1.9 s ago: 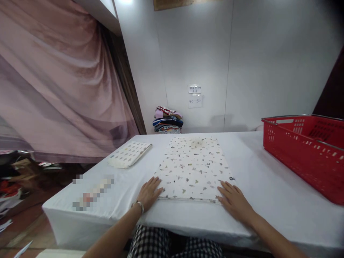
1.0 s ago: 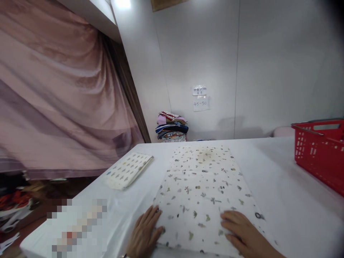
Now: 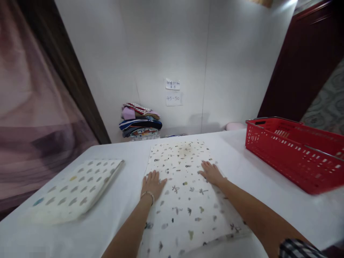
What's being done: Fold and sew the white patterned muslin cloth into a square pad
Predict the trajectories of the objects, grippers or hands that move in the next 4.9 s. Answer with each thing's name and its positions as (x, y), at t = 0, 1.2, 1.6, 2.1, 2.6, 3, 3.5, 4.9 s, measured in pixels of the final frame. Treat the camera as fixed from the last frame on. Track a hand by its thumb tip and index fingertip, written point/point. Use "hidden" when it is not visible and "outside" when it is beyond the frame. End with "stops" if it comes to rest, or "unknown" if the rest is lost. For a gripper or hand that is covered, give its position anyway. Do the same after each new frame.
left hand: (167, 179)/(159, 171) (148, 212)/(145, 198) (160, 243)/(158, 227) (204, 252)/(206, 248) (208, 240)/(209, 240) (208, 238)/(207, 239) (207, 243)/(212, 240) (224, 240)/(226, 242)
right hand: (199, 171)/(200, 164) (237, 198)/(233, 187) (248, 214)/(242, 202) (239, 237)/(232, 232) (234, 232)/(229, 233) stops

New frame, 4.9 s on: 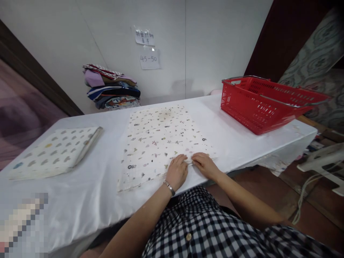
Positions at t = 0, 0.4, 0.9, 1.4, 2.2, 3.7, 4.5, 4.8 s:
left hand: (186, 166)/(188, 167) (185, 167)/(187, 168) (188, 164)/(190, 163) (187, 163)/(188, 158) (188, 164)/(189, 159) (185, 169)/(188, 167) (171, 175)/(171, 173) (146, 185)/(146, 181)
right hand: (194, 162)/(191, 162) (194, 164)/(190, 162) (193, 163)/(190, 161) (214, 158)/(210, 154) (215, 159)/(211, 155) (220, 158)/(212, 156) (185, 169)/(181, 166) (184, 170)/(181, 167)

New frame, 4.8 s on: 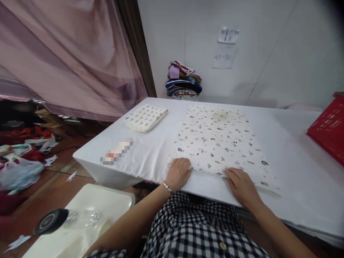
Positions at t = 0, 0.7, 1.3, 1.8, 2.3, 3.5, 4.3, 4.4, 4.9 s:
left hand: (190, 169)/(191, 166) (169, 163)/(173, 161) (166, 162)/(171, 160) (169, 162)/(169, 164) (167, 162)/(167, 163) (174, 163)/(177, 161) (177, 163)/(180, 162) (179, 163)/(182, 162) (180, 165)/(181, 164)
right hand: (228, 178)/(224, 172) (219, 177)/(215, 172) (219, 178)/(215, 172) (219, 178)/(215, 172) (219, 178)/(215, 172) (223, 176)/(214, 171) (212, 172)/(208, 169) (211, 171)/(207, 169) (209, 172)/(207, 172)

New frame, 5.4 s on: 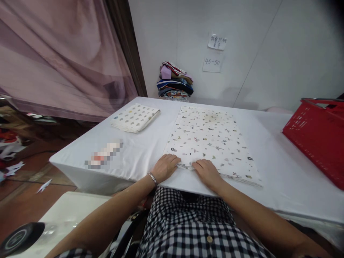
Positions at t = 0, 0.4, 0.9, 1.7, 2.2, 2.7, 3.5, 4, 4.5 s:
left hand: (177, 166)/(180, 162) (179, 166)/(180, 164) (176, 168)/(178, 166) (167, 149)/(168, 148) (174, 135)/(170, 137) (169, 135)/(167, 134) unknown
right hand: (195, 168)/(193, 167) (194, 169)/(191, 167) (186, 169)/(184, 169) (181, 169)/(176, 166) (180, 171)/(177, 166) (179, 168)/(178, 168) (179, 169)/(178, 165) (223, 177)/(216, 171) (238, 177)/(231, 171)

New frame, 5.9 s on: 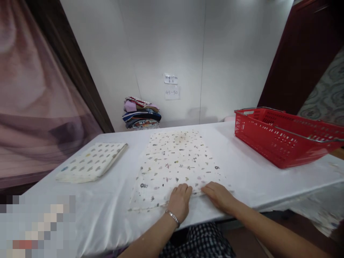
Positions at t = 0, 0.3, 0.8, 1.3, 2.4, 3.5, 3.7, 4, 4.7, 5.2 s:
left hand: (184, 198)/(191, 192) (185, 197)/(189, 196) (182, 200)/(187, 198) (166, 205)/(173, 202) unknown
right hand: (208, 194)/(202, 192) (212, 192)/(205, 190) (221, 193)/(211, 191) (224, 195)/(214, 193) (192, 212)/(183, 199) (181, 152)/(181, 147) (167, 145)/(168, 141) (151, 139)/(153, 136) (159, 137)/(161, 136) (179, 133)/(182, 132)

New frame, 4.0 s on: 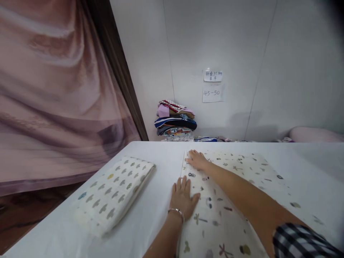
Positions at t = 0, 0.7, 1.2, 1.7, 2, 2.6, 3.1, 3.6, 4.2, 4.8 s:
left hand: (197, 193)/(189, 180) (197, 193)/(188, 179) (197, 192)/(188, 178) (197, 191)/(188, 178) (198, 191)/(188, 178) outside/(174, 239) outside outside outside outside
right hand: (187, 161)/(189, 154) (199, 160)/(200, 155) (232, 157)/(233, 153) (252, 166)/(253, 161) (300, 217)/(295, 201) outside unknown

